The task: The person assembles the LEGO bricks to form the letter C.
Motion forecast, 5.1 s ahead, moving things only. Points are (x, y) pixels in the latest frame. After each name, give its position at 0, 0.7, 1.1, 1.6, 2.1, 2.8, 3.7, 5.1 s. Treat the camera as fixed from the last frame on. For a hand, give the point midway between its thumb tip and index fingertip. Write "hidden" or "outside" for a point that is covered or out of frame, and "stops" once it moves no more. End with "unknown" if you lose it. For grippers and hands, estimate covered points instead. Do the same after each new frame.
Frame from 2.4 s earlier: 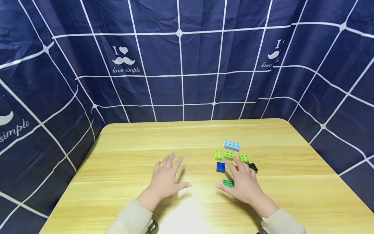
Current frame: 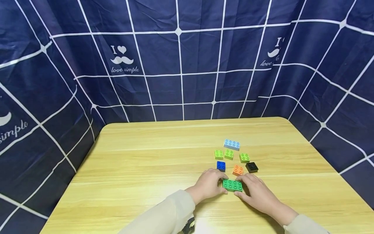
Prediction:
dark green 2x4 brick: (233, 186) (222, 182) (210, 179) (197, 178) (192, 178) stops
left hand: (235, 187) (223, 183) (212, 180) (198, 179) (194, 180) stops
right hand: (241, 188) (230, 184) (219, 181) (206, 179) (201, 180) (201, 180) (223, 166) (223, 167)

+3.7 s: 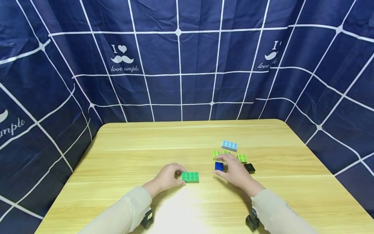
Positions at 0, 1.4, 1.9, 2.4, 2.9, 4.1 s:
dark blue 2x2 brick: (219, 166) (214, 166) (201, 168) (190, 173) (184, 174) (182, 174)
right hand: (220, 166) (221, 167) (208, 170) (197, 175) (191, 176) (188, 177)

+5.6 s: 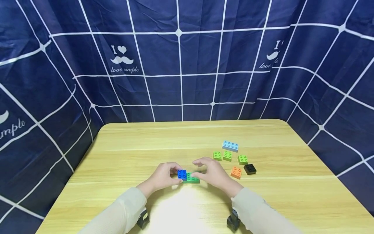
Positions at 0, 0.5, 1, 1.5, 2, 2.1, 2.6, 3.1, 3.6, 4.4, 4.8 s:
orange 2x2 brick: (236, 172) (236, 172) (236, 172) (236, 172) (235, 173) (233, 172) (215, 170) (202, 172) (200, 173) stops
right hand: (197, 170) (220, 165) (236, 169) (241, 172) (239, 174) (237, 173) (218, 171) (206, 174) (203, 176) stops

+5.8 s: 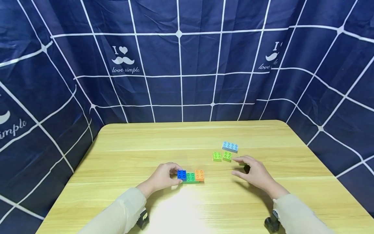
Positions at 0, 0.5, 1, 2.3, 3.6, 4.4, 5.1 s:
black 2x2 brick: (247, 169) (247, 169) (250, 170) (214, 166) (183, 173) stops
right hand: (239, 167) (251, 169) (255, 171) (217, 168) (186, 176) stops

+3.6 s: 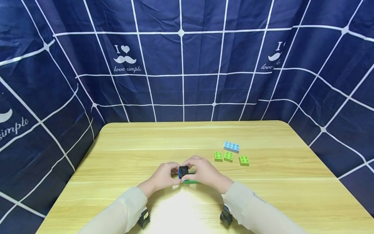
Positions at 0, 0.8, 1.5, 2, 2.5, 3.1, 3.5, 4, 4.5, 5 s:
lime green 2x2 brick: (244, 161) (244, 161) (244, 161) (244, 161) (244, 161) (244, 161) (244, 161) (244, 161) (243, 159) (224, 155)
right hand: (187, 175) (186, 177) (186, 177) (187, 177) (188, 176) (223, 160) (242, 158) (250, 161) (250, 160) (230, 157)

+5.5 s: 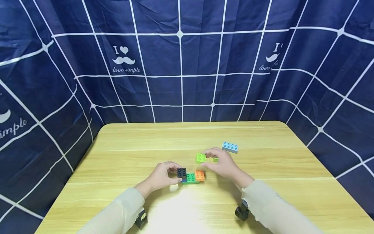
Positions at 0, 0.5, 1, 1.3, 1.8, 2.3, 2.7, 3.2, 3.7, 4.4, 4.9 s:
lime green 2x2 brick: (201, 158) (185, 166) (181, 169) (182, 169) (182, 170) stops
lime green 2x2 brick: (227, 157) (227, 157) (227, 157) (227, 157) (227, 157) (227, 157) (227, 157) (227, 157) (227, 157) (229, 157) (220, 153)
right hand: (207, 160) (190, 169) (187, 172) (187, 173) (187, 174) (187, 174) (191, 169) (220, 155) (232, 155) (235, 157) (225, 153)

